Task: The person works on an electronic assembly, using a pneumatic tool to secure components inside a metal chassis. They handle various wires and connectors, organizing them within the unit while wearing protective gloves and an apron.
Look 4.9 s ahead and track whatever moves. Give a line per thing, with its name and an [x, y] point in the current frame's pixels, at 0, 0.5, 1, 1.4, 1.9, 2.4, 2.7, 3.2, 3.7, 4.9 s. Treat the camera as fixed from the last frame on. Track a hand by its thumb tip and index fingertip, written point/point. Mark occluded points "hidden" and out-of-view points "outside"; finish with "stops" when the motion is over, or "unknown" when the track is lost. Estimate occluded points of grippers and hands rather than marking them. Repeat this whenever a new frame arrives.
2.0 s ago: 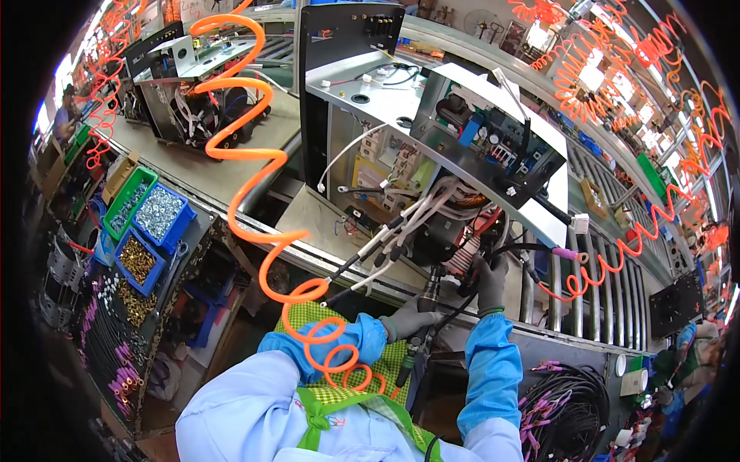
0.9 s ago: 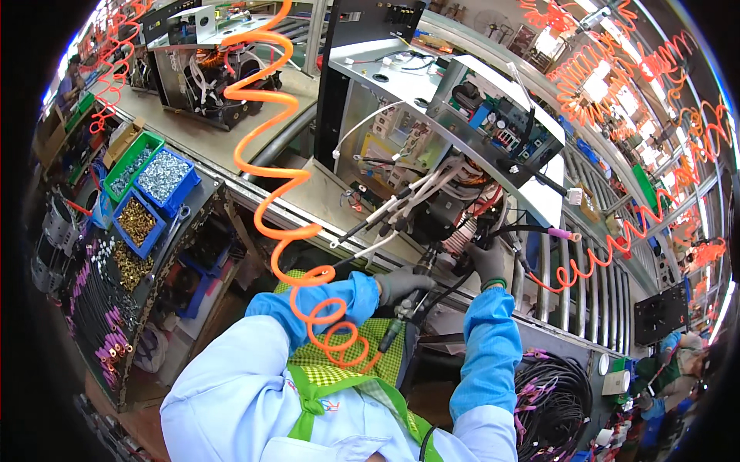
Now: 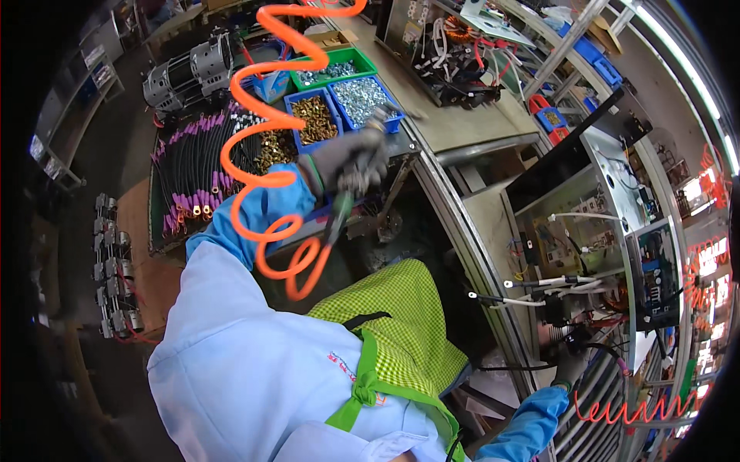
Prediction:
pneumatic wrench with dark green handle: [353, 179] hidden hidden hidden hidden hidden hidden hidden [309, 76] hidden
long black cable with pink-sleeved end: [584, 345] [568, 362] [548, 365] [545, 330] [539, 333] [545, 325] [539, 319] [549, 372] stops
left hand: [378, 140]/[383, 156] [333, 71]/[334, 70] [303, 81]/[312, 78] [518, 255]/[525, 248] [537, 279]/[535, 274] [550, 273]/[548, 272] [545, 280]/[546, 272] [541, 284]/[540, 281] [515, 287]/[528, 269] [281, 103]/[281, 100]
right hand: [566, 347]/[578, 344] [585, 359]/[591, 354] [565, 367]/[571, 356] [542, 320]/[541, 327] [538, 304]/[539, 306] [533, 317]/[542, 308] [552, 331]/[566, 330] [570, 357]/[570, 361] [583, 347]/[587, 348] outside

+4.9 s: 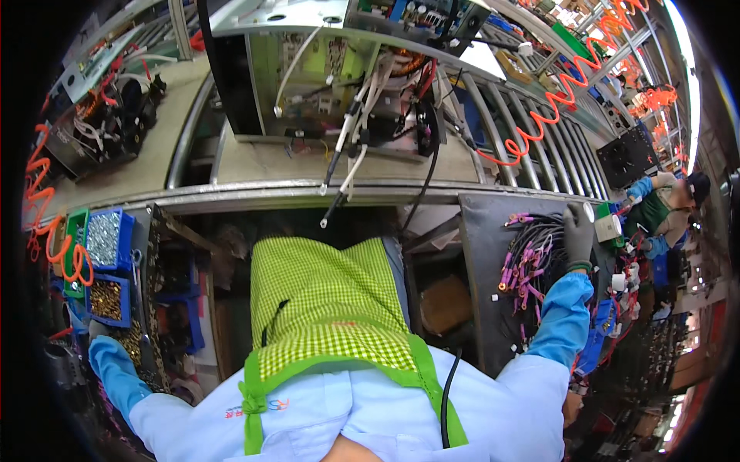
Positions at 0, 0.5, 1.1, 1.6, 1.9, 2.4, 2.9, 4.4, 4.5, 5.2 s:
silver pneumatic screwdriver: [454, 122] [448, 123] [464, 129] [404, 250] [359, 252] [339, 255] [330, 250] [319, 189] [318, 188] [304, 188]
left hand: [97, 318]/[95, 315] [67, 351]/[61, 351] [218, 172]/[225, 168] [328, 156]/[336, 164] [322, 163]/[332, 173] [305, 167]/[314, 182] [308, 159]/[318, 170] [336, 127]/[337, 122] [335, 127]/[337, 122] [332, 144]/[337, 126]
right hand: [564, 210]/[569, 204] [446, 144]/[456, 128] [456, 143]/[459, 150] [407, 285]/[407, 268] [366, 287]/[369, 269] [356, 290]/[359, 274] [351, 280]/[350, 270] [358, 202]/[345, 206] [355, 201]/[345, 206] [340, 193]/[324, 194]

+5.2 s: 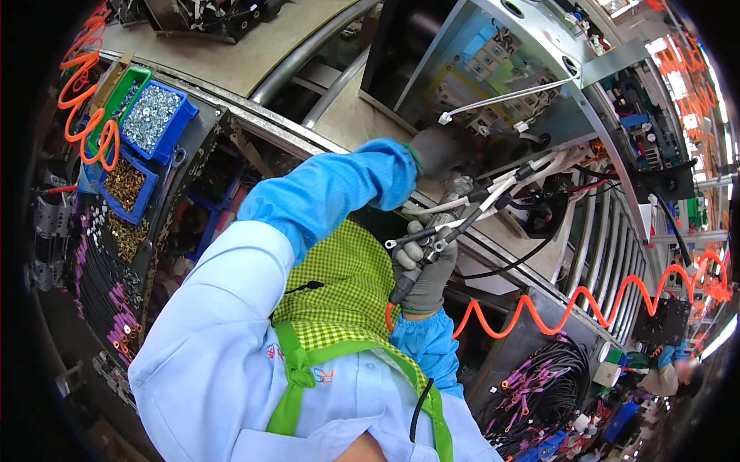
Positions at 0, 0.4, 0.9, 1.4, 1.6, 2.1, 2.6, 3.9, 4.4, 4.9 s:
silver pneumatic screwdriver: [434, 233] [433, 229] [433, 226] [433, 240] [436, 255] [524, 377] [551, 402] hidden hidden [552, 393]
long black cable with pink-sleeved end: [527, 256] [527, 256] [527, 256] [527, 256] [527, 256] [527, 256] [531, 264] [533, 240] [516, 199] [530, 224]
white cable with black sleeve and ring terminal: [454, 224] [454, 224] [454, 224] [454, 224] [454, 224] [483, 238] stops
white cable with black sleeve and ring terminal: [439, 208] [439, 208] [439, 208] [453, 222] [458, 228] [469, 240] [456, 248] hidden hidden hidden
left hand: [462, 165]/[478, 151] [459, 166]/[472, 157] [462, 165]/[475, 160] [462, 169]/[475, 160] [458, 165]/[472, 153] [493, 239]/[497, 219] [520, 275]/[525, 263] [446, 190]/[445, 188] [475, 162]/[493, 140] [473, 157]/[484, 138]
right hand: [449, 235]/[432, 223] [454, 225]/[430, 212] [456, 220]/[431, 208] [456, 223]/[435, 222] [459, 230]/[429, 231] [516, 386]/[534, 366] [553, 395]/[551, 387] [533, 246]/[537, 235] [515, 210]/[517, 206] [530, 240]/[536, 232]

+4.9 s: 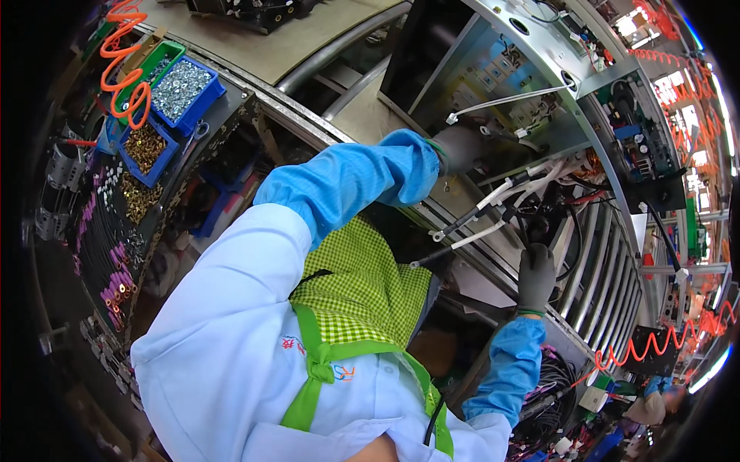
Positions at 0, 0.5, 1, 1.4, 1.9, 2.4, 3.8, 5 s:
long black cable with pink-sleeved end: [526, 231] [463, 164] [457, 164] [457, 164] [457, 164] [457, 164] hidden hidden
white cable with black sleeve and ring terminal: [495, 195] [495, 195] [495, 195] [493, 196] [506, 180] [501, 179] [504, 138] [516, 140]
white cable with black sleeve and ring terminal: [476, 236] [476, 236] [506, 276] [440, 164] [486, 227] [495, 204] [533, 217] [533, 217]
white cable with black sleeve and ring terminal: hidden hidden [488, 281] [425, 152] [468, 220] [453, 212] [534, 240] [534, 240]
left hand: [479, 166]/[491, 149] [398, 144]/[403, 125] [476, 311]/[475, 317] [386, 162]/[389, 169] [454, 244]/[457, 236] [444, 233]/[443, 234] [499, 163]/[499, 146] [520, 150]/[515, 144]
right hand: [526, 251]/[533, 244] [494, 202]/[507, 189] [515, 210]/[500, 197] [502, 198]/[486, 180] [524, 220]/[501, 209] [469, 182]/[461, 189] [557, 213]/[554, 209] [540, 199]/[556, 192]

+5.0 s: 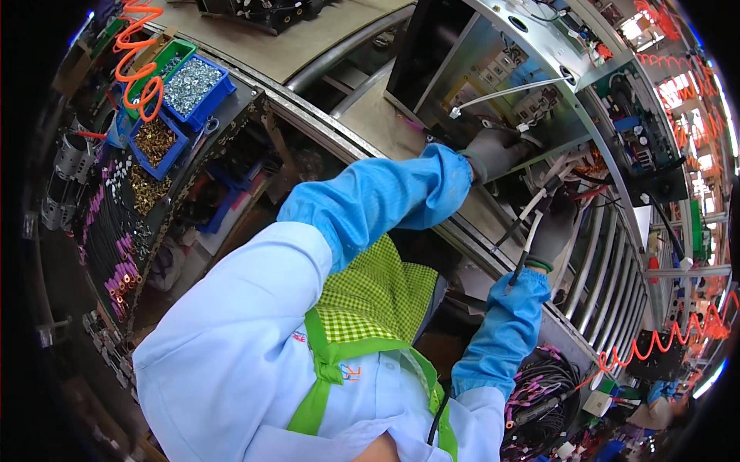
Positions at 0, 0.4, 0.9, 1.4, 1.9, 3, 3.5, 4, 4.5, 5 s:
white cable with black sleeve and ring terminal: [533, 232] [533, 232] [533, 232] [533, 232] [533, 232] [562, 185] [556, 178] [554, 174] [533, 143] [519, 136]
left hand: [525, 148]/[521, 143] [521, 149]/[522, 147] [508, 101]/[498, 94] [520, 140]/[517, 139] [515, 137]/[514, 139] [523, 146]/[520, 145] [526, 150]/[520, 146] [509, 160]/[519, 145] [510, 155]/[515, 152] [484, 143]/[506, 140]
right hand: [546, 198]/[562, 192] [561, 194]/[566, 186] [533, 184]/[539, 179] [541, 199]/[550, 187] [533, 196]/[530, 191] [567, 209]/[561, 204] [571, 197]/[569, 185] [568, 199]/[565, 189] [544, 194]/[540, 181] [546, 190]/[545, 181]

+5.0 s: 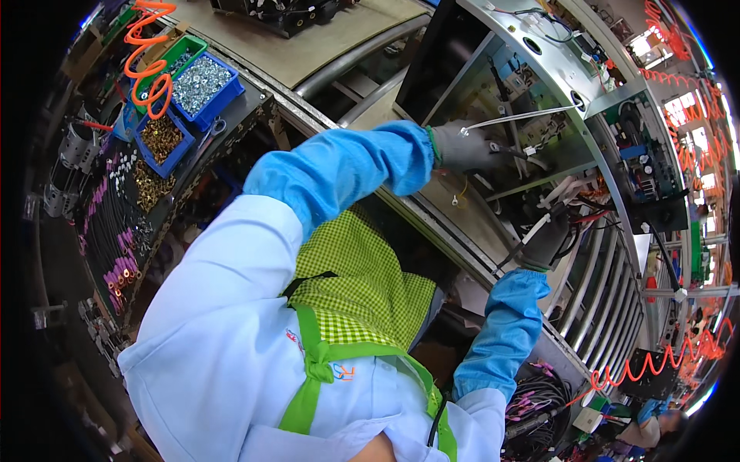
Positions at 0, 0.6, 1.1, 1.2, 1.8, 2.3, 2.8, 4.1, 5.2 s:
white cable with black sleeve and ring terminal: [535, 229] [535, 229] [535, 229] [535, 229] [537, 223] [549, 203] [549, 202] [558, 195] hidden
left hand: [488, 160]/[510, 158] [513, 180]/[515, 172] [504, 171]/[507, 161] [506, 175]/[513, 164] [519, 177]/[519, 167] [522, 185]/[525, 179] [518, 181]/[518, 174] [491, 169]/[474, 156] [456, 186]/[468, 160]
right hand: [547, 208]/[546, 199] [547, 209]/[541, 195] [556, 213]/[542, 196] [554, 211]/[541, 195] [529, 222]/[522, 226] [531, 202]/[544, 195] [547, 210]/[556, 207] [554, 200]/[550, 188] [545, 230]/[546, 219]

